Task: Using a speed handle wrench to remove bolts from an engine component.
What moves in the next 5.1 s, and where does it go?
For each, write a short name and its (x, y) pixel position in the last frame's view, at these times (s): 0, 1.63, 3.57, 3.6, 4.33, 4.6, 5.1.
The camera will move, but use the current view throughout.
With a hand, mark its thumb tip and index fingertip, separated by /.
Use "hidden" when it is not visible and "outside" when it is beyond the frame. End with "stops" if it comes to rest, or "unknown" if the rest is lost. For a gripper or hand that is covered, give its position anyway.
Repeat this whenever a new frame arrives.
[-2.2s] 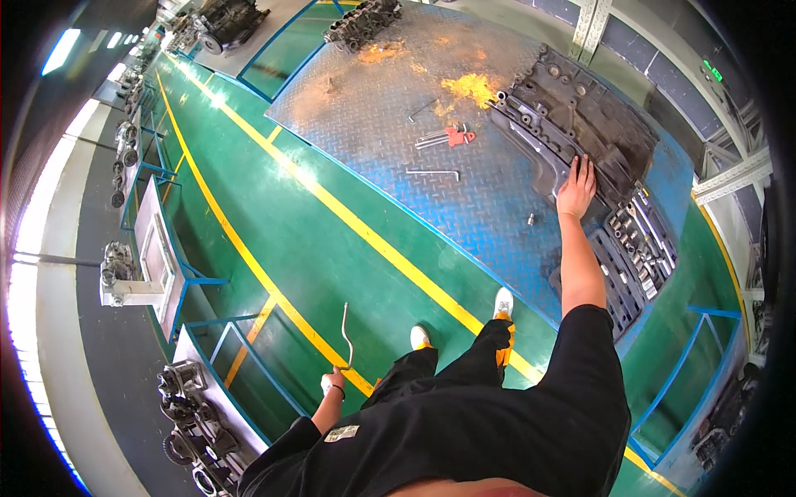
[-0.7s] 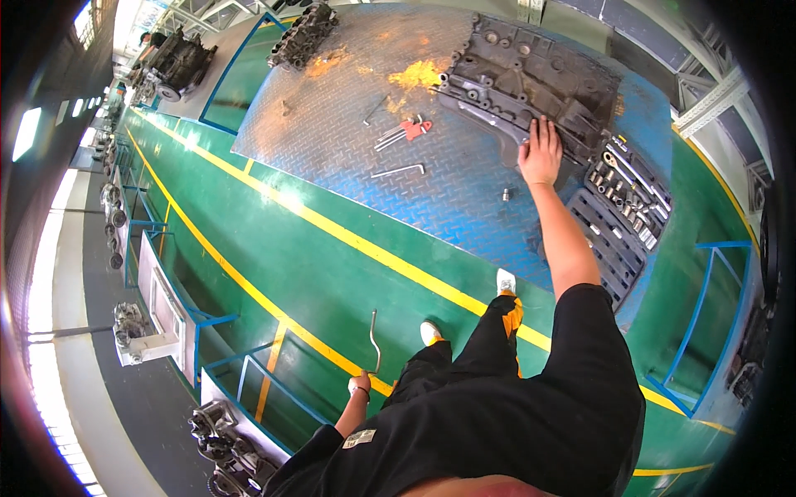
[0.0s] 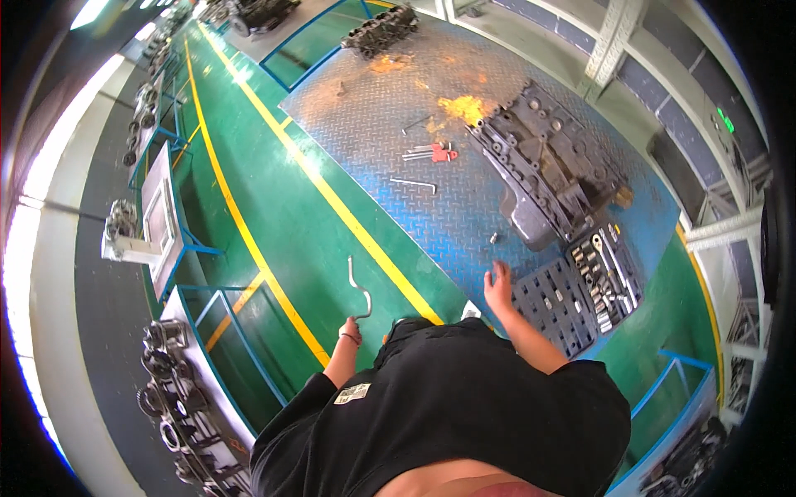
chrome speed handle wrench: (364, 292) (256, 264) (277, 23) (280, 22) outside outside outside
left hand: (357, 313)/(363, 321) (251, 273)/(253, 276) (262, 38)/(260, 44) (264, 36)/(262, 42) outside outside outside
right hand: (492, 272)/(498, 261) (347, 183)/(354, 189) (286, 14)/(281, 14) (289, 12)/(284, 11) outside outside outside

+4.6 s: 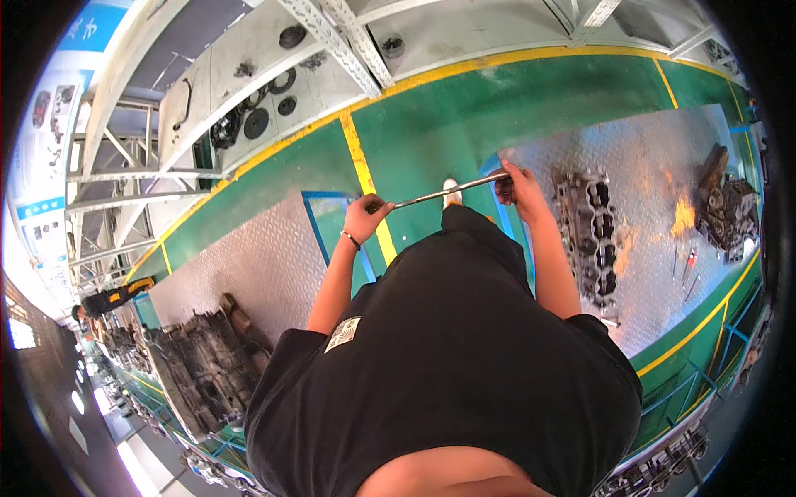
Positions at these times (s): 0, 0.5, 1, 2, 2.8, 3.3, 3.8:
chrome speed handle wrench: (442, 193) (513, 87) (552, 69) (710, 94) (730, 107) (737, 151) hidden
left hand: (390, 204)/(382, 205) (368, 123)/(368, 125) (367, 89)/(370, 94) (563, 15)/(560, 17) (623, 20)/(620, 22) (644, 30)/(640, 32) (678, 56)/(674, 56)
right hand: (506, 161)/(497, 176) (524, 90)/(519, 97) (570, 80)/(567, 77) (693, 88)/(690, 89) (706, 83)/(701, 80) (724, 128)/(719, 129) unknown

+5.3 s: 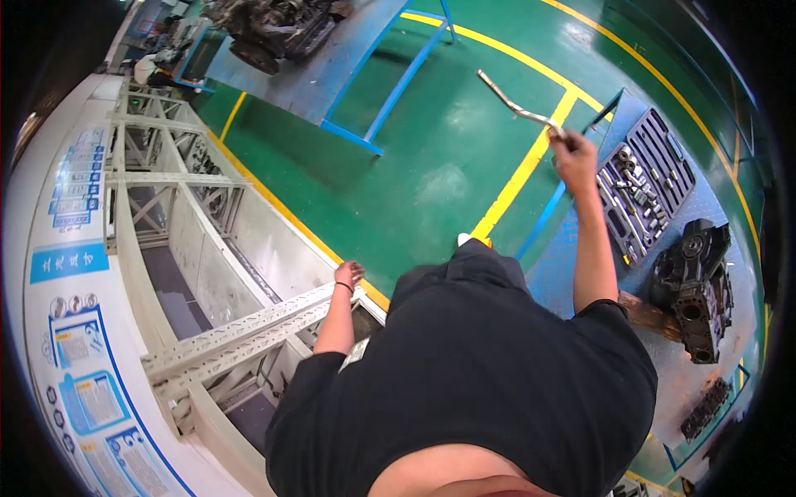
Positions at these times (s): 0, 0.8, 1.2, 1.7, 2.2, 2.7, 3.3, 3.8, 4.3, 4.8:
chrome speed handle wrench: (529, 114) (611, 13) (662, 51) (671, 6) hidden (686, 16) hidden hidden hidden hidden
left hand: (353, 260)/(356, 261) (411, 66)/(412, 75) outside/(465, 3) outside outside outside outside (670, 36)/(664, 36) (703, 77)/(698, 75) (735, 132)/(733, 127)
right hand: (561, 136)/(564, 143) (609, 3)/(609, 11) (651, 33)/(651, 36) outside unknown

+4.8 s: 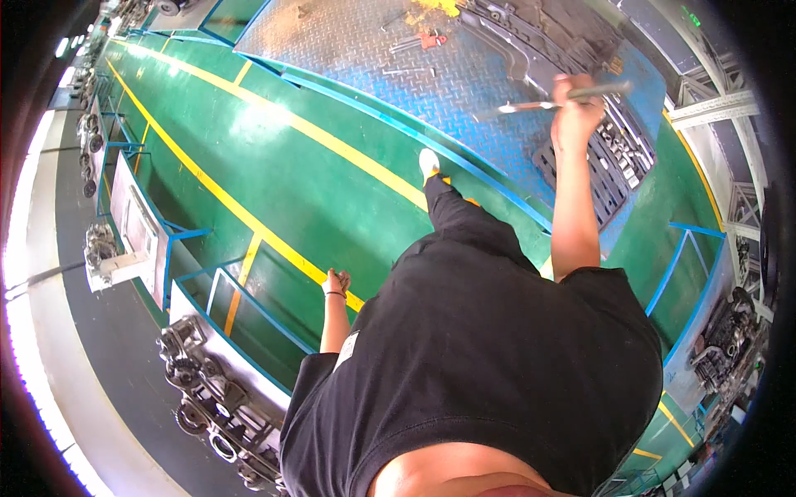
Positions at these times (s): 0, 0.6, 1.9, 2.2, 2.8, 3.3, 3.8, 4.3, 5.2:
chrome speed handle wrench: (560, 99) (452, 12) (452, 47) (453, 51) (464, 46) (480, 48) (494, 160) (498, 259) (489, 369)
left hand: (330, 270)/(338, 276) (304, 183)/(313, 190) (310, 125)/(316, 133) (312, 123)/(318, 131) (318, 116)/(323, 126) (322, 117)/(325, 126) (341, 113)/(341, 123) (363, 116)/(359, 126) (572, 184)/(565, 179)
right hand: (544, 79)/(548, 83) (413, 11)/(430, 20) (420, 45)/(427, 55) (422, 53)/(427, 59) (454, 46)/(457, 46) (500, 36)/(481, 41) (490, 159)/(492, 178) (397, 341)/(381, 338) (501, 365)/(495, 361)

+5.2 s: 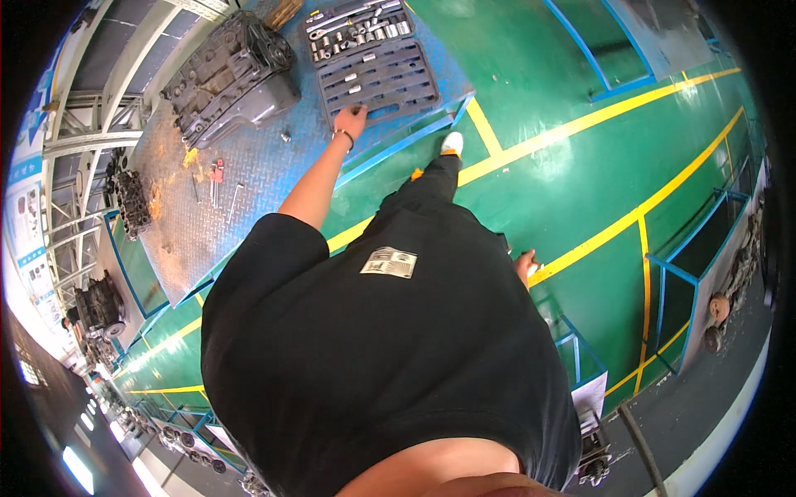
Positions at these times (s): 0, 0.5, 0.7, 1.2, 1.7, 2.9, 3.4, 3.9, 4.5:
chrome speed handle wrench: (535, 267) (577, 214) (592, 191) (625, 134) (582, 62) (582, 60) (591, 77) stops
large chrome socket: (393, 30) (393, 30) (393, 30) (393, 33) (385, 41) (416, 111) (387, 67) (366, 28) (371, 44)
left hand: (370, 108)/(367, 112) (393, 40)/(380, 34) (399, 43)/(388, 39) (397, 47)/(388, 44) (384, 46)/(380, 57) (398, 115)/(397, 113) (362, 75)/(365, 73) (350, 28)/(354, 30) (355, 50)/(358, 48)
right hand: (539, 253)/(532, 257) (583, 208)/(576, 214) (594, 178)/(588, 185) (599, 122)/(596, 130) (578, 50)/(578, 57) (568, 57)/(572, 66) (571, 75)/(573, 84) (572, 88)/(572, 97) (573, 87)/(573, 96)

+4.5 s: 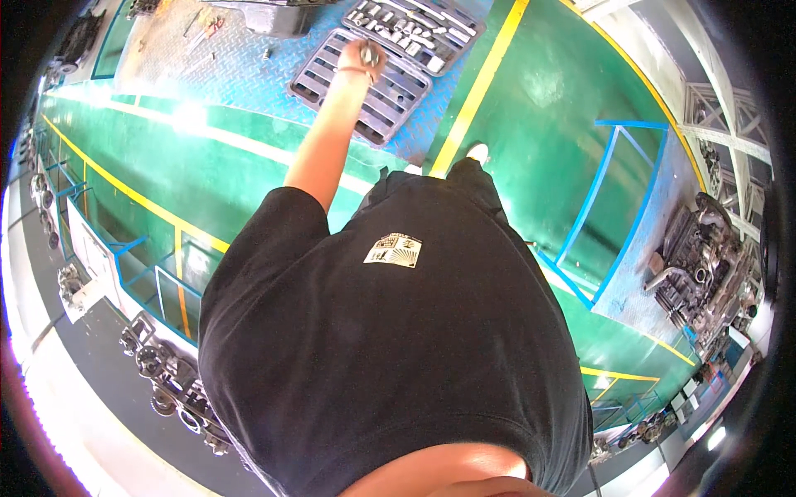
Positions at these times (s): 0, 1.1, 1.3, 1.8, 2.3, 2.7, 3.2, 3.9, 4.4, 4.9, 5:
chrome speed handle wrench: (531, 244) (527, 236) (527, 235) (525, 230) (524, 232) (539, 203) (560, 182) hidden hidden (606, 44) (601, 38)
large chrome socket: (369, 55) (370, 112) (366, 12) (381, 22) (382, 105) outside outside (401, 69) (411, 69) (419, 83) (422, 84)
left hand: (364, 42)/(367, 43) (361, 99)/(367, 94) (354, 9)/(369, 2) (370, 11)/(377, 10) (372, 91)/(376, 92) outside outside (403, 76)/(391, 69) (411, 79)/(404, 73) (415, 83)/(406, 94) (424, 83)/(411, 96)
right hand: (515, 232)/(507, 236) (513, 222)/(508, 227) (512, 221)/(507, 225) (512, 214)/(507, 219) (515, 215)/(511, 222) (533, 192)/(525, 200) (561, 171)/(555, 178) (581, 152)/(577, 156) (599, 93)/(596, 97) (589, 40)/(588, 48) (585, 35)/(585, 42)

